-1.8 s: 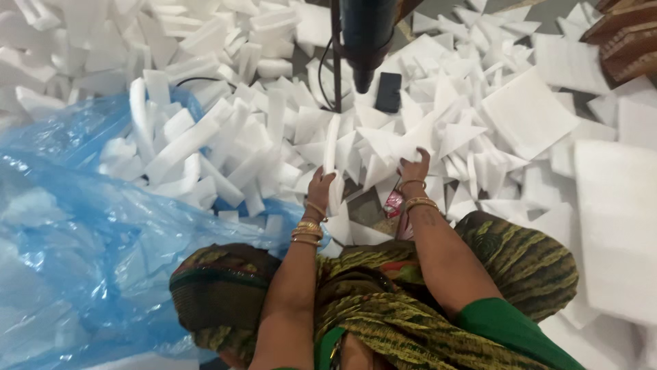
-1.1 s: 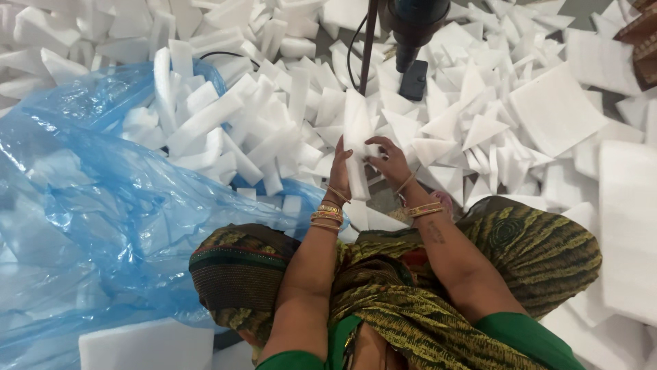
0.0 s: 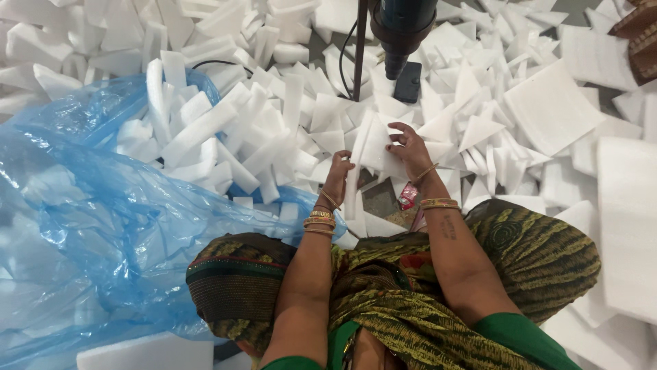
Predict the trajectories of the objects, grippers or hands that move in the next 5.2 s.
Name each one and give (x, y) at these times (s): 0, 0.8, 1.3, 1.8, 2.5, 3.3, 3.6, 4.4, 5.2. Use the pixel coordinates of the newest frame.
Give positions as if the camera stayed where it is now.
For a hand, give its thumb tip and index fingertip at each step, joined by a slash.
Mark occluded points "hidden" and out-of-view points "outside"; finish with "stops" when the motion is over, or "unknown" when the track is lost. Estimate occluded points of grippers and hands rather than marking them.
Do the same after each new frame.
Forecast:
white foam strip: (356, 164) (361, 171) (375, 124) (385, 168) (371, 182) (341, 177) (356, 194) (359, 203) (413, 192)
white foam triangle: (381, 147) (384, 149) (400, 103) (410, 141) (393, 150) (362, 190) (372, 213) (369, 225) (423, 211)
white foam triangle: hidden hidden hidden hidden hidden (421, 152) (409, 156) (403, 149) (461, 160)
left hand: (352, 165)/(351, 154) (358, 171)/(361, 139) (370, 98)/(379, 71) (384, 170)/(379, 130) (374, 177)/(370, 140) (339, 162)/(333, 149) (363, 176)/(367, 169) (371, 184)/(374, 180) (430, 172)/(434, 166)
right hand: (389, 149)/(389, 128) (391, 149)/(385, 131) (406, 86)/(397, 67) (417, 137)/(409, 115) (398, 146)/(393, 126) (429, 144)/(435, 135) (417, 173)/(426, 157) (418, 166)/(417, 161) (482, 150)/(466, 142)

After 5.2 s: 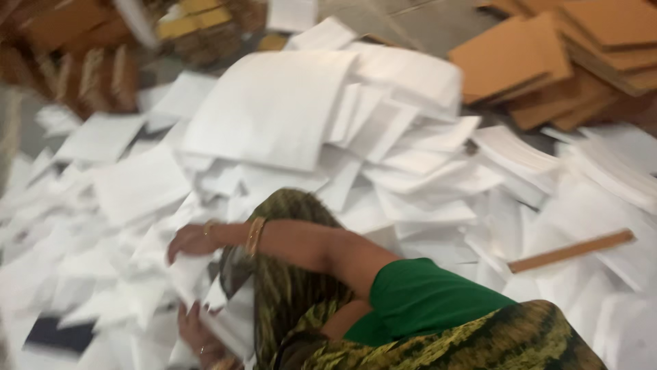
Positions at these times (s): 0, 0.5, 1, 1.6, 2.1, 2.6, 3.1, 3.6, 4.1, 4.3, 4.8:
white foam strip: (214, 324) (201, 342) (184, 363) (186, 360) outside outside outside outside outside outside (122, 362)
white foam triangle: (238, 313) (228, 327) (214, 339) (218, 335) (185, 348) (174, 348) (205, 363) (204, 362) outside outside (170, 361)
white foam triangle: (188, 272) (176, 301) (159, 336) (161, 337) (131, 338) (108, 350) outside outside (142, 356) (132, 367) (123, 327)
left hand: (193, 304)/(190, 295) (182, 336)/(168, 328) (153, 362)/(128, 365) (149, 363)/(124, 366) outside outside outside outside outside outside outside
right hand: (182, 252)/(169, 265) (185, 290)/(160, 291) (165, 327)/(140, 328) (167, 327)/(138, 333) (138, 327)/(115, 334) (106, 339)/(74, 347) outside (138, 369)/outside (136, 325)/(134, 339) (127, 340)/(115, 367) (124, 294)/(115, 286)

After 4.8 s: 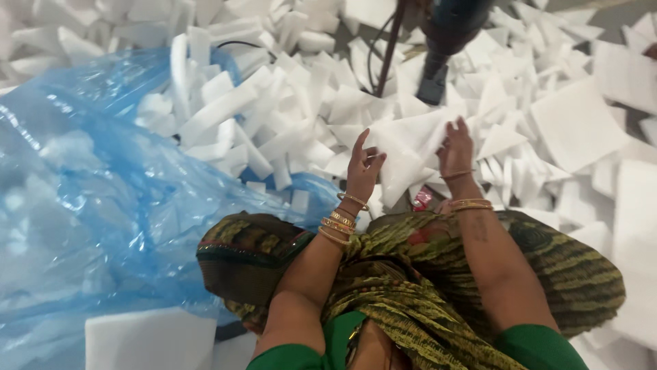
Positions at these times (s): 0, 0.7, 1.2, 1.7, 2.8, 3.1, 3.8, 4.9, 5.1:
white foam strip: (400, 139) (394, 170) (395, 167) (397, 137) (396, 163) (393, 170) (394, 169) (370, 149) (371, 145)
white foam triangle: (397, 173) (399, 186) (401, 180) (402, 151) (400, 177) (398, 184) (399, 182) (374, 165) (379, 159)
white foam triangle: (428, 134) (418, 158) (419, 155) (422, 126) (417, 155) (415, 161) (416, 161) (394, 140) (400, 135)
left hand: (383, 157)/(368, 132) (400, 165)/(396, 140) (400, 160)/(397, 136) (399, 129)/(398, 104) (400, 153)/(400, 130) (398, 161)/(398, 137) (397, 162)/(399, 136) (369, 134)/(365, 119) (374, 143)/(366, 114)
right hand: (449, 126)/(452, 117) (421, 140)/(412, 135) (421, 135)/(411, 131) (426, 100)/(414, 99) (417, 134)/(408, 119) (411, 143)/(402, 125) (413, 139)/(403, 121) (392, 177)/(379, 152) (407, 146)/(414, 115)

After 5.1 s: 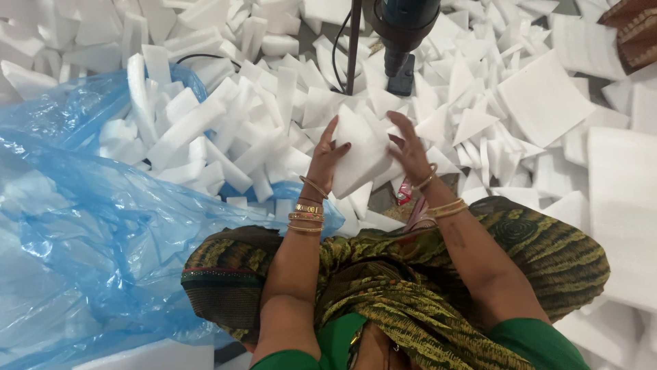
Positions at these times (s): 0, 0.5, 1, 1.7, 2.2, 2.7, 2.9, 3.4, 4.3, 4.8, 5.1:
white foam strip: (348, 149) (371, 161) (367, 161) (371, 164) (371, 150) (361, 105) (365, 111) (374, 162) (376, 160) (371, 157) (369, 156)
white foam triangle: (357, 162) (380, 172) (375, 171) (380, 173) (380, 159) (370, 114) (375, 121) (385, 168) (385, 168) (380, 168) (379, 163)
white foam triangle: (376, 136) (397, 147) (388, 147) (392, 149) (393, 134) (384, 96) (389, 101) (396, 149) (399, 149) (395, 146) (394, 142)
left hand: (349, 147)/(339, 117) (377, 172)/(368, 131) (383, 169)/(361, 135) (386, 178)/(369, 139) (383, 164)/(366, 123) (370, 120)/(354, 73) (374, 125)/(358, 80) (386, 173)/(376, 134) (385, 175)/(374, 131) (377, 170)/(366, 126) (377, 169)/(366, 124)
right hand: (382, 147)/(386, 115) (398, 136)/(392, 125) (387, 137)/(382, 126) (389, 134)/(381, 127) (390, 117)/(380, 110) (385, 69)/(375, 69) (384, 75)/(372, 69) (389, 135)/(375, 119) (392, 133)/(377, 117) (394, 123)/(381, 112) (393, 129)/(383, 113)

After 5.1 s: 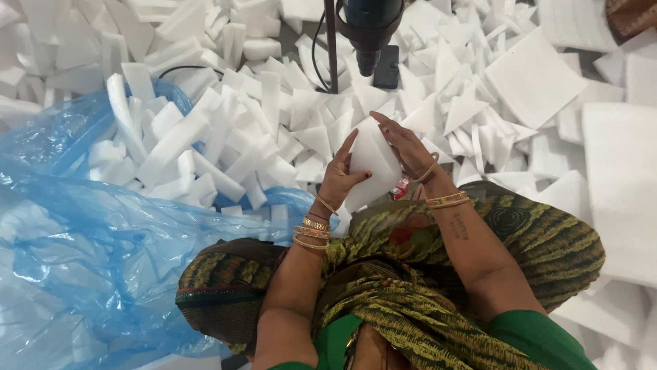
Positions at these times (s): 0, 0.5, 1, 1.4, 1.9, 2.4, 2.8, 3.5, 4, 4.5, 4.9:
white foam strip: (362, 162) (346, 149) (347, 146) (373, 124) (377, 130) (338, 176) hidden hidden hidden hidden hidden
white foam triangle: (373, 170) (334, 166) (330, 162) (355, 140) (360, 148) (332, 183) hidden hidden hidden hidden hidden
white foam triangle: (386, 147) (375, 151) (377, 150) (396, 136) (399, 141) (358, 181) hidden hidden hidden hidden hidden
left hand: (371, 176)/(356, 131) (360, 171)/(367, 149) (358, 170)/(364, 150) (333, 142)/(322, 132) (342, 148)/(335, 144) (323, 141)/(318, 140) (182, 30)/(182, 25) (284, 272)/(284, 266) (304, 281)/(304, 276) (285, 317)/(286, 309) (282, 150)/(263, 135)
right hand: (384, 133)/(373, 117) (386, 137)/(377, 129) (390, 137)/(381, 132) (417, 123)/(406, 113) (417, 125)/(405, 117) (397, 145)/(393, 143) (378, 157)/(377, 156) (376, 187)/(375, 171) (384, 181)/(387, 168) (378, 174)/(384, 157) (375, 169)/(385, 145)

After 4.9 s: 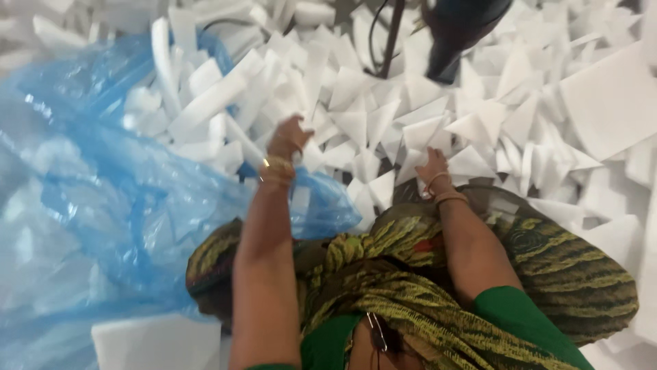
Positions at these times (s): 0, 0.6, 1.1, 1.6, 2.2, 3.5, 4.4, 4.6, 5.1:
curved white foam strip: hidden hidden (319, 122) (333, 138) (365, 174) (367, 179) (377, 176) (393, 153) (409, 146)
white foam triangle: (413, 164) (413, 164) (407, 177) (415, 123) (377, 161) (394, 169) (399, 159) (403, 128) (433, 120)
left hand: (319, 135)/(302, 115) (307, 165)/(307, 146) (318, 132)/(309, 114) (296, 112)/(297, 107) (343, 119)/(355, 111) (360, 125)/(366, 114) (366, 120)/(383, 120) (375, 92)/(397, 97) (390, 69)/(413, 74)
right hand: (411, 167)/(427, 143) (415, 180)/(418, 162) (401, 181)/(410, 172) (428, 130)/(433, 112) (388, 165)/(385, 137) (405, 161)/(395, 132) (401, 153)/(396, 125) (412, 128)/(404, 101) (434, 112)/(426, 81)

